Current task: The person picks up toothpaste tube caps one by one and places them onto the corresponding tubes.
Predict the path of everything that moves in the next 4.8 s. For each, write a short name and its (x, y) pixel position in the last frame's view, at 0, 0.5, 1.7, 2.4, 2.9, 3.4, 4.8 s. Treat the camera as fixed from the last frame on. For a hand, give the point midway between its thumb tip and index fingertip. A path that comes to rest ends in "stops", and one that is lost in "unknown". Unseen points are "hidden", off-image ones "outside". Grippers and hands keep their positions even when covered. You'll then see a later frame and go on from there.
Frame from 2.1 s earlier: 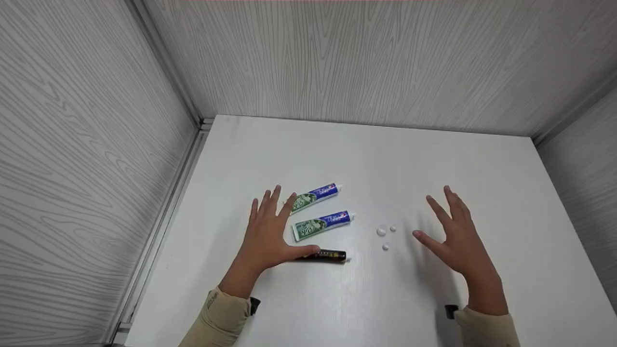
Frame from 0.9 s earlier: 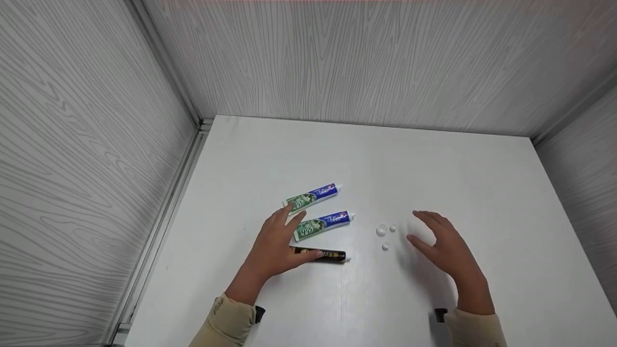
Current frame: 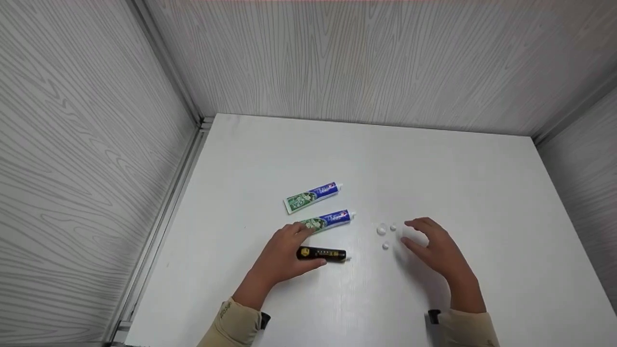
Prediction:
left hand: (317, 242) (319, 247) (325, 252) (323, 251) (321, 250) (321, 249) (324, 241)
right hand: (399, 226) (395, 227) (384, 223) (379, 224) (377, 225) (377, 225) (383, 221)

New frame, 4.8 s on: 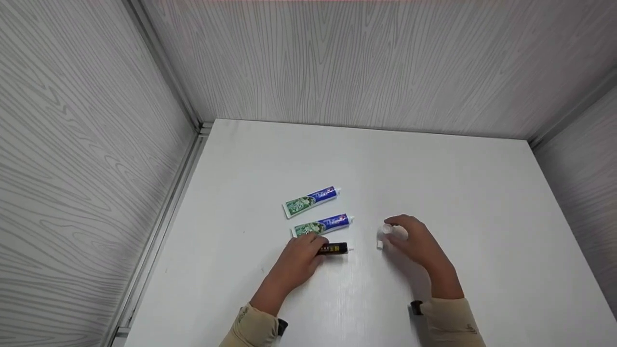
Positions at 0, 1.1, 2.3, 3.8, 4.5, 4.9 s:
black toothpaste tube: (324, 249) (330, 246) (337, 247) (342, 251) stops
large white cap: (387, 229) (381, 242) (372, 248) stops
left hand: (323, 245) (328, 243) (336, 244) (341, 249) stops
right hand: (381, 224) (374, 239) (365, 245) stops

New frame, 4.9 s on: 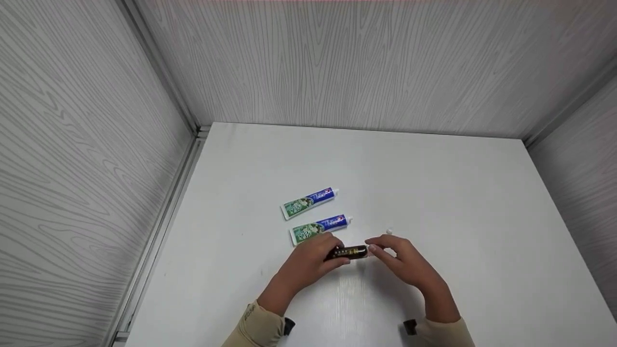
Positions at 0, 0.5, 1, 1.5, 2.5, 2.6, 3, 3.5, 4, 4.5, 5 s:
right hand: (362, 241) (369, 238) (369, 248) stops

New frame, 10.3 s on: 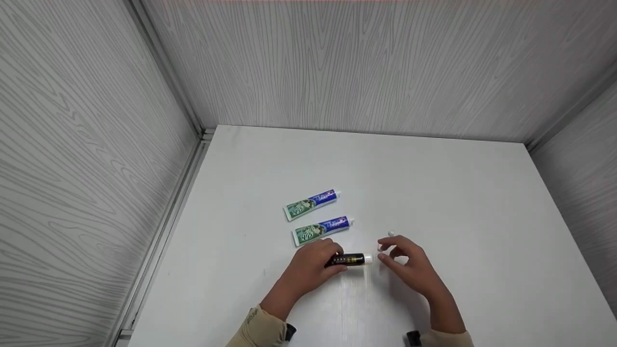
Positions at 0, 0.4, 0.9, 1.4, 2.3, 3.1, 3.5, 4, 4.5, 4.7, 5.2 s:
blue and green toothpaste tube: (321, 229) (321, 229) (321, 229) (321, 229) (321, 229) (321, 229) (321, 229) (332, 221) stops
left hand: (340, 256) (333, 254) (331, 255) (332, 252) (331, 234) (331, 219) (333, 217) (333, 220) (336, 221) (337, 221) (341, 222)
right hand: (373, 245) (383, 242) (387, 238) (384, 239) (378, 242) (378, 243) (377, 243) (375, 244) (374, 244) (373, 243) (369, 240)

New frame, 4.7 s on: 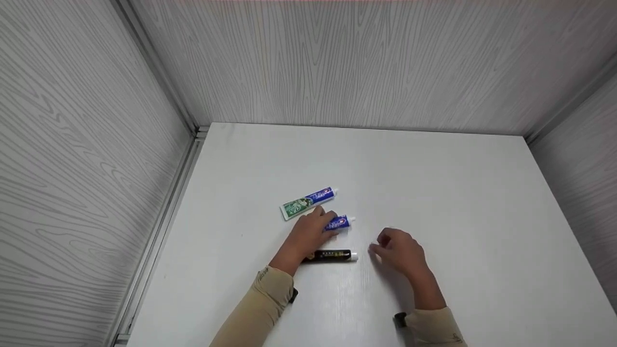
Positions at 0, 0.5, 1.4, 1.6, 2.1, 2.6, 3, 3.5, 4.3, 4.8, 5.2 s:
blue and green toothpaste tube: (330, 225) (331, 226) (333, 233) (334, 235) (335, 238) (334, 240) (335, 242) (337, 243) (339, 248) stops
left hand: (334, 220) (339, 221) (341, 229) (342, 231) (344, 234) (344, 236) (345, 237) (345, 238) (349, 245) stops

